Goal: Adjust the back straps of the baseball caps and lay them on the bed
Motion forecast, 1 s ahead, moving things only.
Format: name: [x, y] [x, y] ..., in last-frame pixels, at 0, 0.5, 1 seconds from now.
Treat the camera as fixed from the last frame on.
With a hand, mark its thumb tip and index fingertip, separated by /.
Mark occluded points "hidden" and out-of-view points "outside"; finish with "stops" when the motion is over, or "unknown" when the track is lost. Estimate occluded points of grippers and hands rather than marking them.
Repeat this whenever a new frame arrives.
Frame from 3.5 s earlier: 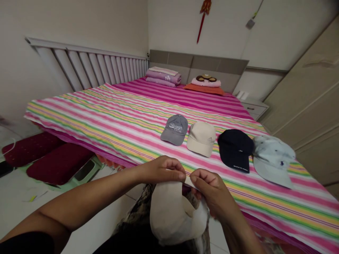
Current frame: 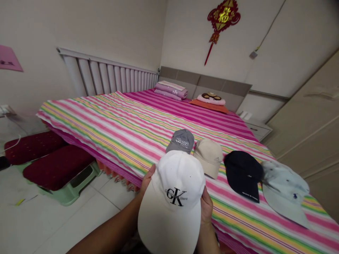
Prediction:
white CK baseball cap: [175, 196] [174, 192] [154, 191]
right hand: [201, 184]/[189, 178] [198, 177]/[191, 168] [178, 200]/[170, 182]

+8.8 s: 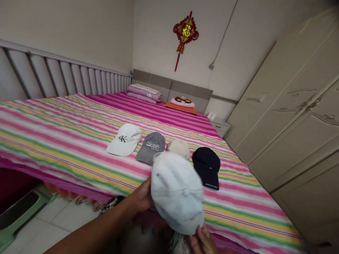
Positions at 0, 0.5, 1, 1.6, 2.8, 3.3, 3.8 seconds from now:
pale blue baseball cap: [177, 192] [151, 246] outside outside outside [117, 247] [121, 217]
left hand: [157, 174]/[172, 179] [156, 221]/[173, 207] [137, 227]/[165, 211] [160, 210]/[163, 212] [142, 192]/[142, 198] [146, 189]/[149, 194] [115, 152]/[116, 152]
right hand: [197, 224]/[193, 210] [187, 203]/[184, 187] [172, 208]/[176, 210] [168, 205]/[172, 211] [189, 194]/[190, 205] [141, 207]/[148, 209] [149, 199]/[149, 204]

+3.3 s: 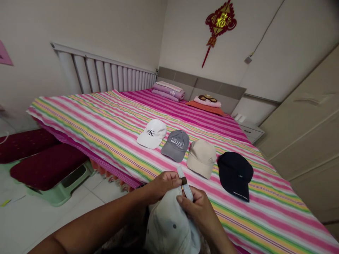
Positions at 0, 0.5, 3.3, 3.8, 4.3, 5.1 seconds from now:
pale blue baseball cap: [172, 224] [172, 200] [134, 131] stops
navy baseball cap: [235, 174] [235, 174] [233, 172] [228, 170] [190, 206] [190, 228]
left hand: [181, 182]/[181, 187] [145, 143]/[146, 143] [121, 135]/[119, 133] [168, 176]/[172, 173] [185, 186]/[192, 174] [192, 198]/[192, 200]
right hand: [177, 196]/[182, 200] [184, 191]/[182, 195] [239, 188]/[242, 191] [225, 199]/[227, 199] [205, 210]/[204, 208] [198, 202]/[192, 191]

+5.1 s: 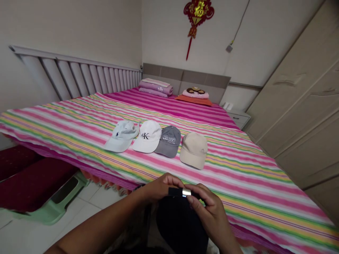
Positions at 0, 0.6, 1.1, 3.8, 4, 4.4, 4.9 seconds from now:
navy baseball cap: [181, 222] [178, 223] [175, 221] [115, 136] stops
beige baseball cap: [194, 150] [194, 150] [194, 150] [192, 167] [187, 191] [178, 213] [175, 221]
left hand: [183, 192]/[184, 194] [185, 194]/[183, 192] [177, 183]/[175, 185] [162, 149]/[170, 151] [175, 168]/[179, 158] [179, 180]/[185, 183] [182, 190]/[181, 191]
right hand: [189, 195]/[183, 185] [185, 197]/[179, 183] [193, 189]/[194, 195] [197, 193]/[196, 193] [200, 201]/[201, 201] [189, 190]/[189, 173] [189, 188]/[181, 176]

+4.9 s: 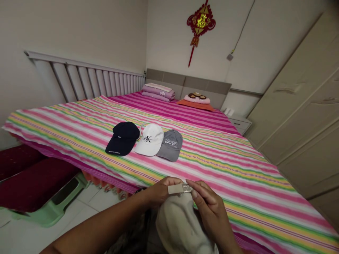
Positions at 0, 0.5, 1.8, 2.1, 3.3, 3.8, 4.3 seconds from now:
beige baseball cap: [180, 222] [177, 224] [162, 216] [156, 214] [124, 113] [122, 139] [122, 139]
left hand: [186, 193]/[184, 195] [184, 194]/[180, 196] [164, 173]/[164, 181] [160, 170]/[164, 175] [106, 119]/[113, 119] [106, 141]/[108, 143] [139, 153]/[138, 152]
right hand: [192, 191]/[185, 179] [190, 192]/[184, 181] [191, 183]/[200, 169] [169, 201]/[178, 204] [172, 194]/[174, 199] unknown

